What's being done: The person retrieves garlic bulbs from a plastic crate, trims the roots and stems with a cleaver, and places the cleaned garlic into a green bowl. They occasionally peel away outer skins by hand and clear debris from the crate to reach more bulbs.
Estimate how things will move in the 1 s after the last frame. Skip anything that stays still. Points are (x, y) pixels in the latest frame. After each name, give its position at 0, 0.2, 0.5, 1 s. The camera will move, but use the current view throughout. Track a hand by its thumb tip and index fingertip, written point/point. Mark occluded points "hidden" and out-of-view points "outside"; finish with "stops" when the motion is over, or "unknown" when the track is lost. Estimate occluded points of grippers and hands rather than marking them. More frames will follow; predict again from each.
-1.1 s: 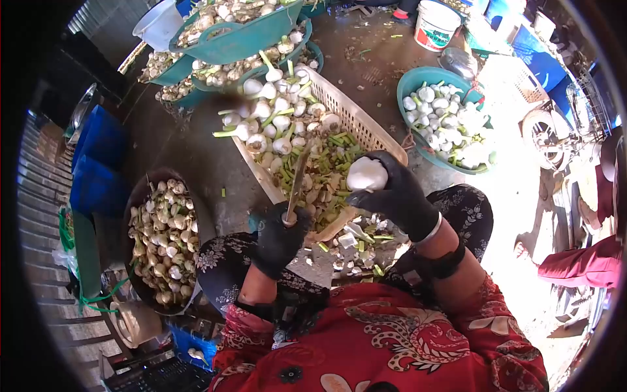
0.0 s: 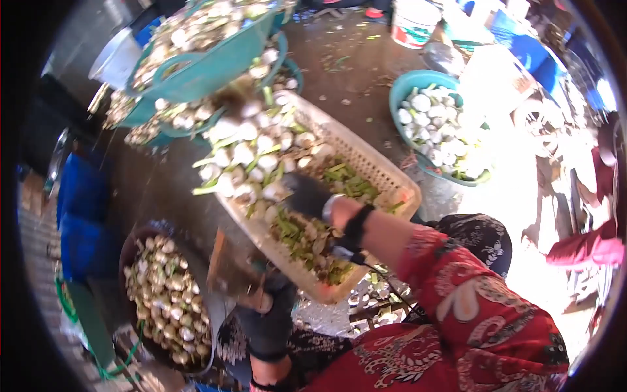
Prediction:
cleaver with wooden handle: (235, 275) (231, 294) (234, 290) (272, 246)
left hand: (286, 285)/(276, 281) (287, 294)/(281, 282) (287, 291)/(280, 283) (314, 280)/(301, 267)
right hand: (285, 200)/(284, 185) (275, 200)/(265, 185) (276, 202)/(267, 189) (367, 196)/(353, 185)

